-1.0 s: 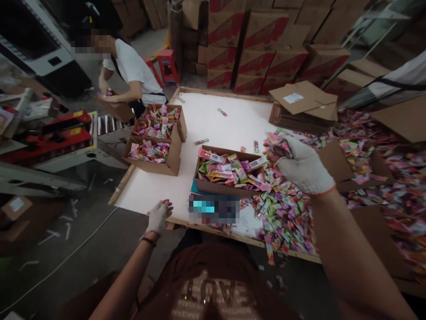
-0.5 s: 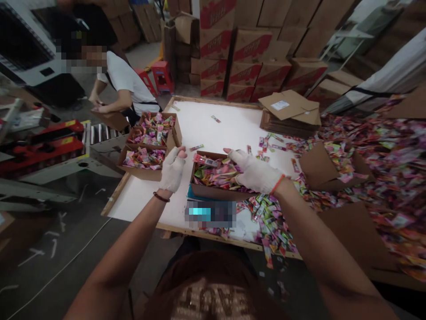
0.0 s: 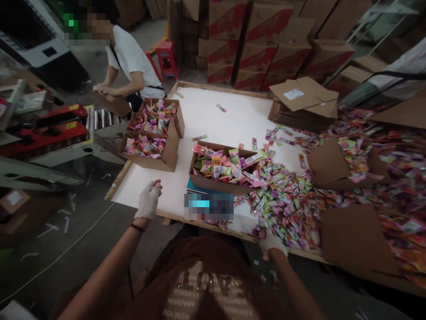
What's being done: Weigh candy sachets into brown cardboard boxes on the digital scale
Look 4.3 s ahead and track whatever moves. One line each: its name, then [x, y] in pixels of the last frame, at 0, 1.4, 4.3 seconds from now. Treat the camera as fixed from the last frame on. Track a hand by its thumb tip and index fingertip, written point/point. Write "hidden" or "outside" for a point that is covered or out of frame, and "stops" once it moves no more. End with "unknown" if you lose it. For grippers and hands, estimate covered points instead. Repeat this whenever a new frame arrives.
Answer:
left hand: [162, 182]/[161, 181] [166, 186]/[164, 186] [171, 178]/[168, 180]
right hand: [260, 237]/[260, 234] [256, 231]/[253, 228] [272, 202]/[274, 204]

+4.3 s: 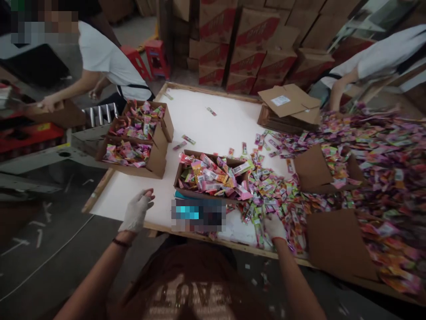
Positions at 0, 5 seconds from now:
left hand: [155, 189]/[154, 190] [156, 197]/[163, 195]
right hand: [261, 210]/[264, 212] [298, 208]/[297, 204]

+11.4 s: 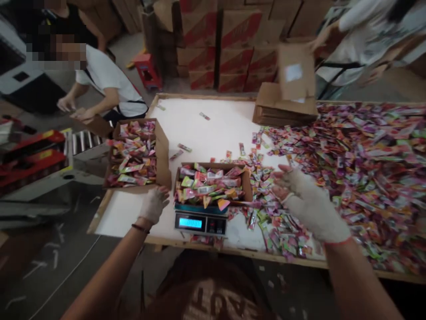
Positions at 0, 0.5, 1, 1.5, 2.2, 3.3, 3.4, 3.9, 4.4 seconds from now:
handful of candy sachets: hidden [218, 177] [225, 172] [248, 163] hidden [313, 187] [259, 188] [266, 193] [238, 174]
right hand: [271, 187]/[272, 172] [231, 194]/[213, 170] [234, 182]/[226, 171] [257, 167]/[262, 154] unknown

